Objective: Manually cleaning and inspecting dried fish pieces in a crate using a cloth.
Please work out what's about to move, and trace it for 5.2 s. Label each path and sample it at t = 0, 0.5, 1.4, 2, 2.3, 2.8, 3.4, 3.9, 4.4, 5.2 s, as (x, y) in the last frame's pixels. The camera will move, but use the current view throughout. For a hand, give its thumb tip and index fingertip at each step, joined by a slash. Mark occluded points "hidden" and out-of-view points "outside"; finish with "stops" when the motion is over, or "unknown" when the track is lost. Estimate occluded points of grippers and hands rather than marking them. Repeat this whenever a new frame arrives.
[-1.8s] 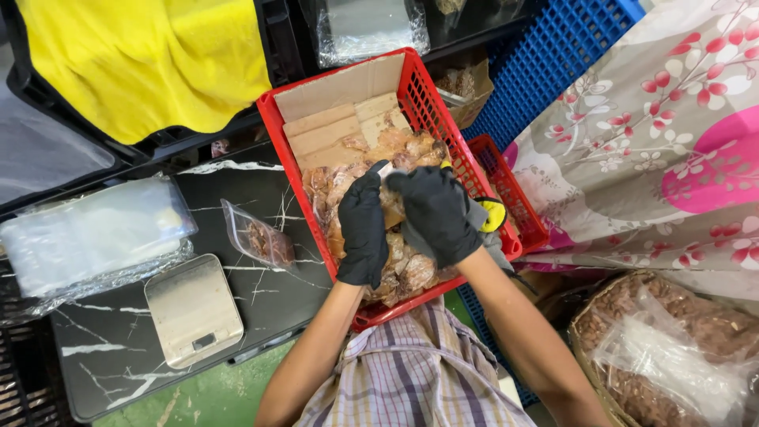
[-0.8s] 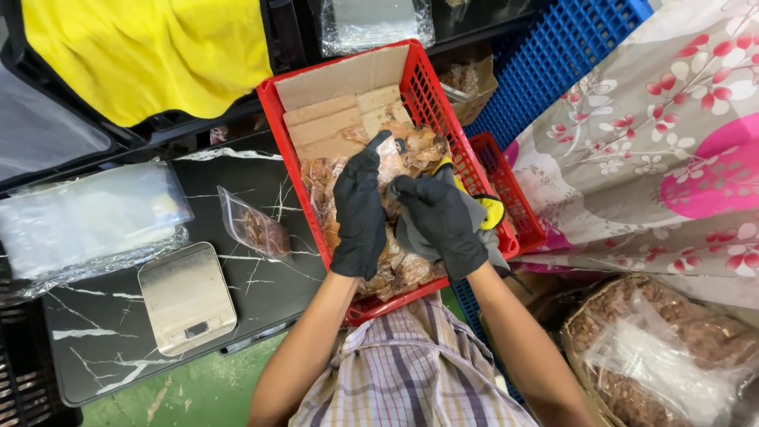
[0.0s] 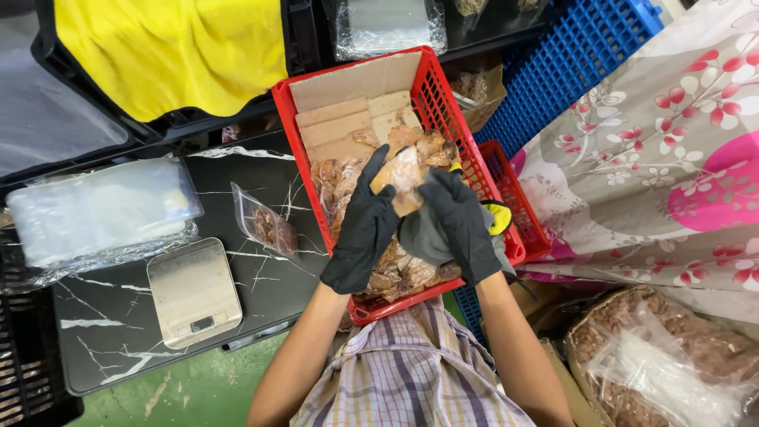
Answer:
grey and yellow cloth: (429, 232) (464, 212) (439, 221) (472, 214) (473, 214) (430, 224) (432, 223) (425, 228) (423, 232) (427, 245)
tan dried fish piece: (403, 178) (404, 189) (406, 208) (405, 212) (404, 214) (416, 194) (379, 176) (401, 175) (399, 184) (392, 203)
left hand: (395, 185)/(383, 147) (385, 188)/(383, 167) (398, 207)/(400, 190) (395, 198)/(393, 173) (413, 219)/(413, 183) (393, 191)/(405, 162) (382, 170)/(377, 167) (393, 176)/(383, 163) (385, 169)/(380, 168) (402, 186)/(396, 175)
right hand: (440, 191)/(436, 176) (388, 150)/(400, 136) (436, 116)/(443, 116) (441, 131)/(439, 125) (404, 121)/(414, 116) (419, 157)/(422, 151) (406, 182)/(420, 165) (406, 190)/(410, 175) (409, 193)/(408, 192) (405, 204)/(412, 199)

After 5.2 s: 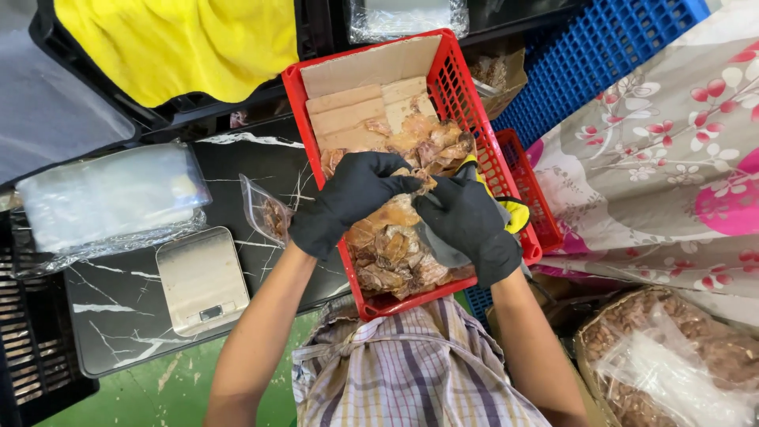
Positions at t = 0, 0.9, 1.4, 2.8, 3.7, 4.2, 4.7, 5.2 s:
grey and yellow cloth: (444, 244) (448, 231) (459, 240) (448, 218) (481, 233) (480, 225) (468, 222) (488, 215)
tan dried fish piece: (408, 199) (416, 191) (416, 212) (423, 198) (568, 180) hidden hidden hidden
pale round dried fish piece: hidden hidden hidden hidden hidden hidden (387, 142) (403, 173)
left hand: (420, 182)/(413, 170) (416, 164)/(404, 159) (419, 172)/(400, 199) (419, 198)/(411, 207) (521, 95)/(514, 100) (413, 173)/(398, 165) (375, 129)/(377, 127) (409, 174)/(408, 164)
right hand: (422, 201)/(430, 196) (434, 180)/(427, 180) (428, 184)/(425, 174) (432, 108)/(445, 109) (532, 222)/(522, 215) (536, 204)/(530, 209) (514, 177)/(512, 183) (410, 152)/(424, 140)

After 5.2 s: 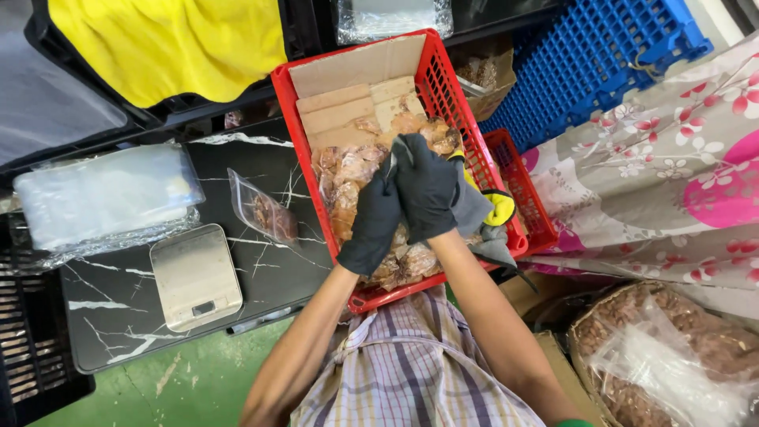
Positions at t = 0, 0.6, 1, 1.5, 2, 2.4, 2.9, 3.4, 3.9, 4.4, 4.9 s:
grey and yellow cloth: (470, 206) (425, 202) (469, 207) (476, 209) (425, 215) (464, 200) (471, 200) (433, 207) (419, 208) (421, 223) (425, 218)
pale round dried fish piece: (387, 168) (387, 183) (388, 185) (415, 204) (376, 181) (383, 163) (387, 178) (378, 168) (380, 163) (397, 185) (402, 184)
left hand: (393, 169)/(392, 160) (381, 199)/(380, 181) (385, 201)/(384, 179) (402, 221)/(404, 205) (373, 178)/(370, 159) (374, 185)/(370, 167) (383, 196)/(384, 181) (362, 167)/(366, 158) (379, 171)/(375, 143) (362, 176)/(362, 131) (390, 180)/(382, 153)
right hand: (391, 146)/(405, 134) (421, 113)/(427, 111) (386, 137)/(405, 130) (414, 118)/(426, 114) (408, 163)/(399, 157) (378, 177)/(375, 176) (382, 174)/(380, 170) (423, 168)/(421, 164) (410, 160)/(415, 155) (420, 168)/(418, 178) (439, 158)/(425, 161)

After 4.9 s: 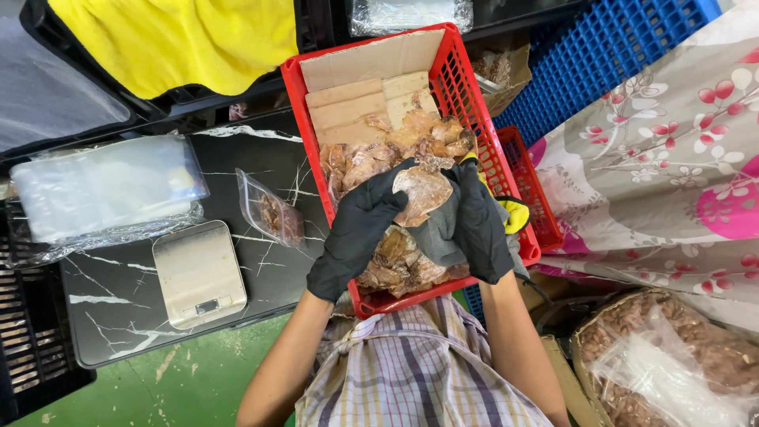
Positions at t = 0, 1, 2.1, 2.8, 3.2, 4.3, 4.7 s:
grey and yellow cloth: (441, 228) (477, 231) (443, 209) (491, 208) (437, 225) (443, 233) (447, 235)
small pale dried fish piece: hidden (433, 122) (425, 168) (432, 208) (399, 167) (391, 197) (387, 192)
left hand: (409, 191)/(401, 162) (446, 140)/(423, 132) (418, 173)/(415, 158) (428, 192)/(432, 175) (391, 159)/(393, 137) (381, 182)/(377, 183) (369, 172)/(369, 173)
right hand: (459, 168)/(443, 168) (532, 215)/(534, 205) (438, 104)/(449, 97) (433, 123)/(441, 120) (415, 165)/(421, 153) (407, 196)/(404, 181) (411, 200)/(409, 187)

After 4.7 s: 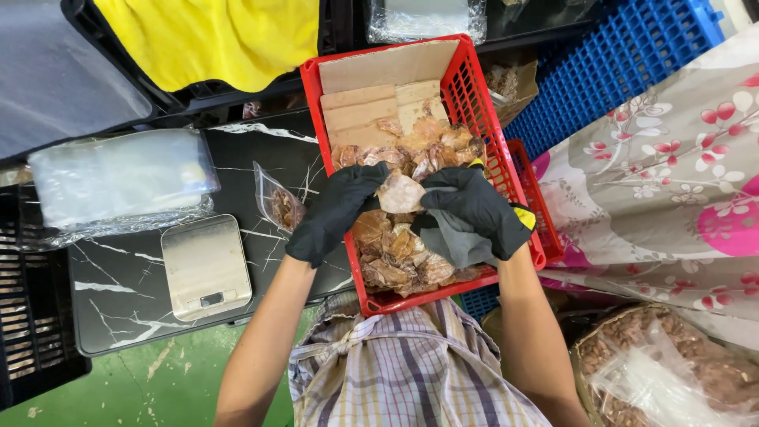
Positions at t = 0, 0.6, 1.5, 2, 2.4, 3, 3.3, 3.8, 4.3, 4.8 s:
grey and yellow cloth: (458, 237) (490, 218) (446, 231) (440, 234) (447, 243) (452, 247) (439, 241) (443, 246) (444, 248) (449, 245)
small pale dried fish piece: (401, 192) (412, 186) (413, 188) (412, 205) (416, 197) (415, 225) (413, 203) (417, 206) (411, 212) (416, 204)
left hand: (385, 171)/(384, 172) (421, 185)/(421, 190) (396, 189)/(394, 152) (409, 194)/(413, 166) (424, 206)/(414, 183) (407, 205)/(410, 186) (409, 188)/(406, 172) (409, 200)/(395, 183) (396, 199)/(396, 194) (400, 212)/(404, 201)
right hand: (423, 201)/(421, 189) (425, 143)/(435, 139) (422, 178)/(430, 182) (418, 186)/(422, 184) (417, 181)/(410, 192) (426, 199)/(426, 191) (401, 208)/(404, 200) (415, 210)/(415, 202) (417, 208)/(414, 207) (425, 199)/(423, 199)

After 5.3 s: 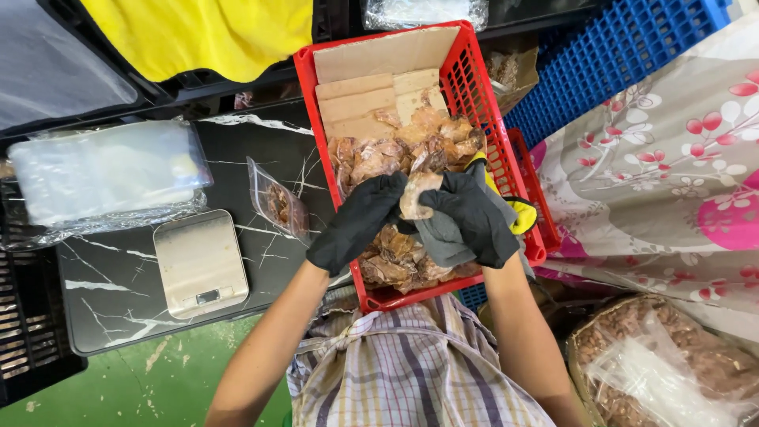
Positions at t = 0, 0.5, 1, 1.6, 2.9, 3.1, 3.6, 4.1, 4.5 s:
grey and yellow cloth: (446, 237) (442, 230) (493, 212) (501, 227) (442, 220) (492, 208) (449, 212) (454, 206) (516, 218)
small pale dried fish piece: (419, 193) (417, 180) (399, 148) (557, 181) hidden hidden hidden hidden hidden
pinkish dried fish piece: hidden hidden hidden hidden (387, 154) (395, 149) (421, 194) (427, 204) (435, 194)
left hand: (405, 175)/(407, 191) (413, 181)/(408, 189) (395, 154)/(389, 165) (533, 175)/(549, 174) (378, 149)/(376, 141) (389, 155)/(398, 152) (403, 197)/(420, 170) (415, 202)/(416, 186) (435, 212)/(436, 190)
right hand: (427, 184)/(426, 188) (424, 176)/(423, 179) (419, 157)/(422, 155) (452, 144)/(449, 140) (442, 162)/(450, 150) (410, 153)/(423, 136) (436, 163)/(450, 140) (438, 179)/(461, 153) (437, 182)/(445, 171)

